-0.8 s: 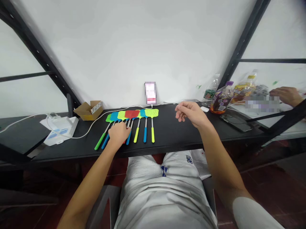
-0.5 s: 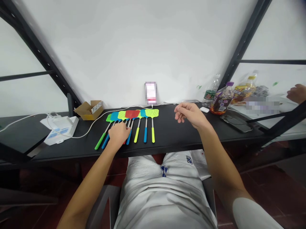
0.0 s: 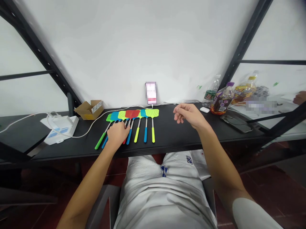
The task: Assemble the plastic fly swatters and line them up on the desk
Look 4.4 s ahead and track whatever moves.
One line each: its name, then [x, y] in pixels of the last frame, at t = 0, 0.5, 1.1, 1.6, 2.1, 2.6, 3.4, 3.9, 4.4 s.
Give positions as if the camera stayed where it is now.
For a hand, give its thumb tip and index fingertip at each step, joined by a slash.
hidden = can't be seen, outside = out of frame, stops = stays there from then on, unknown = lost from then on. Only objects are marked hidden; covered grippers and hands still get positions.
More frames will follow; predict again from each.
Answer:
blue fly swatter head: [115, 116] [115, 116] [115, 116] [113, 116] [106, 112] [143, 104] [162, 123] [164, 128] [159, 126]
metal swatter handle with blue grip: [107, 138] [107, 138] [109, 135] [106, 132] [100, 129] [126, 128] [147, 140] [146, 141] hidden
left hand: [129, 126]/[125, 130] [107, 132]/[101, 134] [112, 131]/[108, 133] [110, 130]/[107, 132] [102, 129]/[100, 134] [126, 130]/[124, 133] [151, 141]/[152, 145] [150, 141]/[145, 149] [147, 139]/[140, 148]
right hand: [174, 110]/[175, 113] [169, 125]/[171, 127] [168, 125]/[171, 127] [168, 125]/[171, 127] [168, 125]/[171, 127] [168, 112]/[169, 120] [166, 125]/[162, 124] [170, 117]/[176, 127] [173, 114]/[167, 124]

